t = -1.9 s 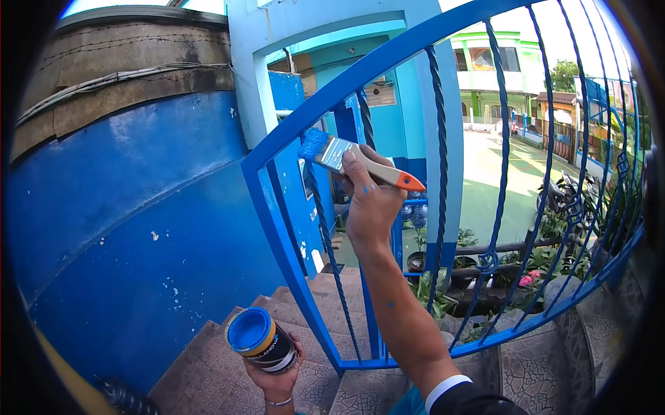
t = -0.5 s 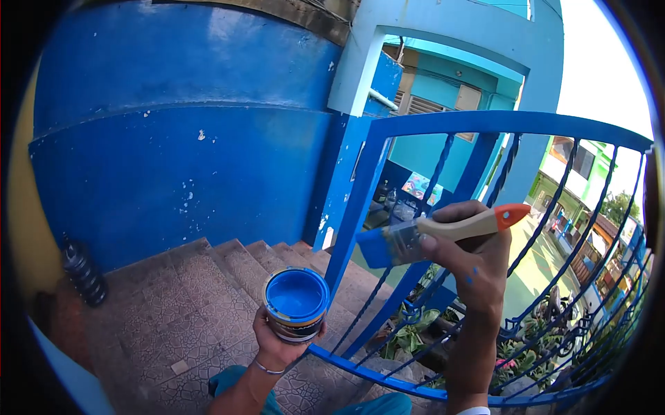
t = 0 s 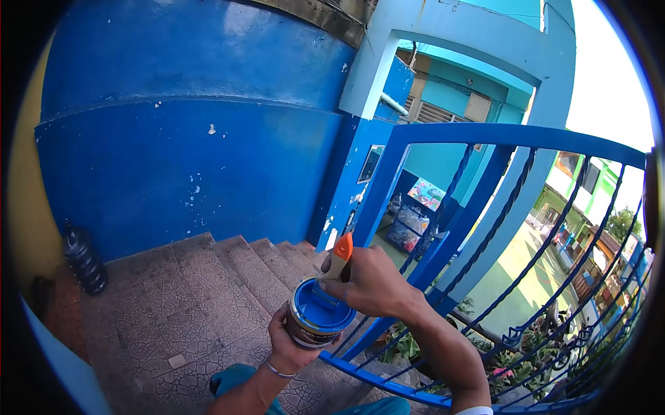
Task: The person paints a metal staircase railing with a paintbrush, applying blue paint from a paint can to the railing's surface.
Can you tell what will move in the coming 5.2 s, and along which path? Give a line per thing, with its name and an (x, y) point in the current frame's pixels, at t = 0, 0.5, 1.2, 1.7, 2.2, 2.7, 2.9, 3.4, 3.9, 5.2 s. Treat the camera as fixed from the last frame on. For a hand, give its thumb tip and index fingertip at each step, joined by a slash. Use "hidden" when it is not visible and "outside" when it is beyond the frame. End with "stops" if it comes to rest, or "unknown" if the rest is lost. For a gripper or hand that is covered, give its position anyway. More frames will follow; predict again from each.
paintbrush with orange-tipped wooden handle: (335, 270) (364, 263) (405, 319) (514, 230) (506, 214) (502, 214) (472, 238) (486, 237) (488, 247) (492, 216)
open can of blue paint: (317, 315) (323, 314) (318, 314) (313, 311) (308, 307) stops
left hand: (284, 304)/(315, 295) (285, 306)/(319, 296) (284, 306)/(325, 301) (287, 307)/(331, 306) (281, 303)/(325, 303) stops
right hand: (327, 286)/(332, 271) (356, 273)/(368, 260) (399, 328)/(391, 316) (510, 222)/(515, 221) (498, 202)/(512, 194) (490, 206)/(505, 196) (466, 232)/(473, 222) (476, 228)/(484, 222) (480, 235)/(486, 233) (488, 211)/(488, 213)

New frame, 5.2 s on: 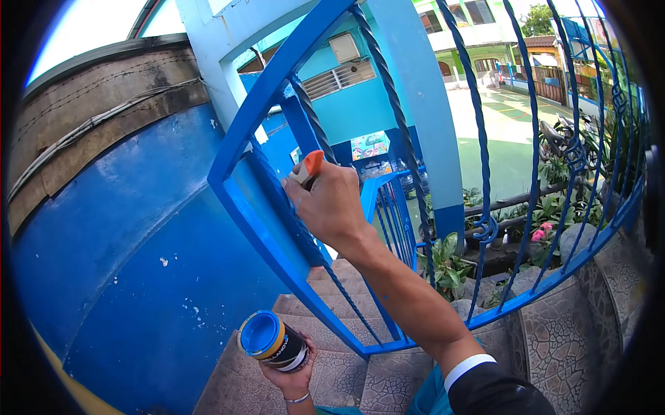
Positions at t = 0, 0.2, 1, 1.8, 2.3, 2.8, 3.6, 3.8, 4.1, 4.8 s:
paintbrush with orange-tipped wooden handle: (302, 174) (301, 148) (305, 183) (341, 230) (348, 232) (334, 262) (342, 247) (336, 220) (350, 248) (341, 273)
right hand: (289, 178)/(298, 174) (280, 154)/(293, 159) (291, 190)/(302, 187) (331, 235)/(338, 223) (339, 237)/(343, 223) (323, 263)/(326, 248) (332, 248)/(335, 239) (325, 223)/(329, 208) (342, 247)/(344, 239) (333, 276)/(336, 266)

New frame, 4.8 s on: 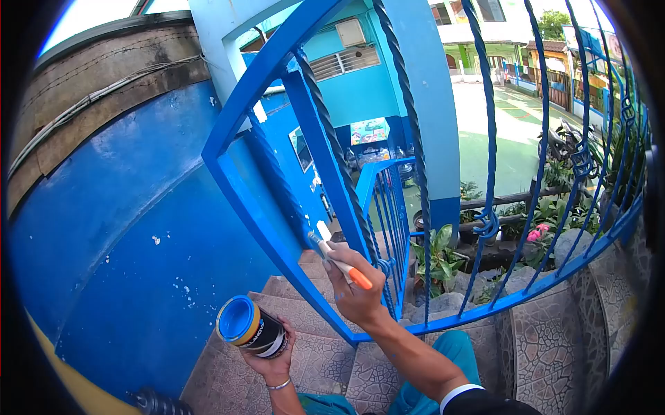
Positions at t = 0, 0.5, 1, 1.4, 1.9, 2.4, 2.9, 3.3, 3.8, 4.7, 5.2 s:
paintbrush with orange-tipped wooden handle: (335, 258) (327, 220) (299, 239) (268, 218) (263, 247) (217, 203) (227, 173) (228, 178) (234, 214) (226, 192) (234, 204)
left hand: (237, 337)/(262, 314) (237, 339)/(258, 315) (234, 339)/(250, 316) (235, 339)/(249, 317) (233, 336)/(245, 315) (233, 338)/(246, 315) (233, 338)/(247, 317) (233, 338)/(246, 316) stops
right hand: (327, 261)/(330, 250) (327, 225)/(329, 214) (309, 254)/(295, 250) (286, 232)/(263, 231) (272, 252)/(256, 248) (219, 215)/(212, 208) (227, 187)/(227, 179) (229, 190)/(229, 184) (238, 218)/(229, 212) (231, 193)/(220, 193) (238, 211)/(231, 205)

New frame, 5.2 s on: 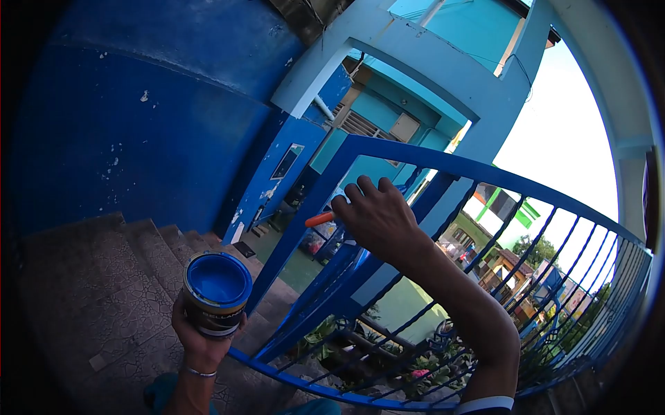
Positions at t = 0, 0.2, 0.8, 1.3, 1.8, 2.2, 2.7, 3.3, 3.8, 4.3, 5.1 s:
paintbrush with orange-tipped wooden handle: (351, 211) (346, 254) (340, 269) (365, 261) (333, 278) (330, 274) (319, 287) (308, 312) (311, 314) (319, 331) (322, 326)
right hand: (347, 218)/(349, 209) (340, 257)/(342, 249) (341, 276)/(338, 265) (366, 272)/(359, 254) (329, 287)/(332, 280) (333, 274)/(333, 266) (318, 294)/(319, 286) (307, 322)/(304, 310) (310, 325)/(305, 313) (323, 339)/(313, 327) (327, 334)/(315, 322)

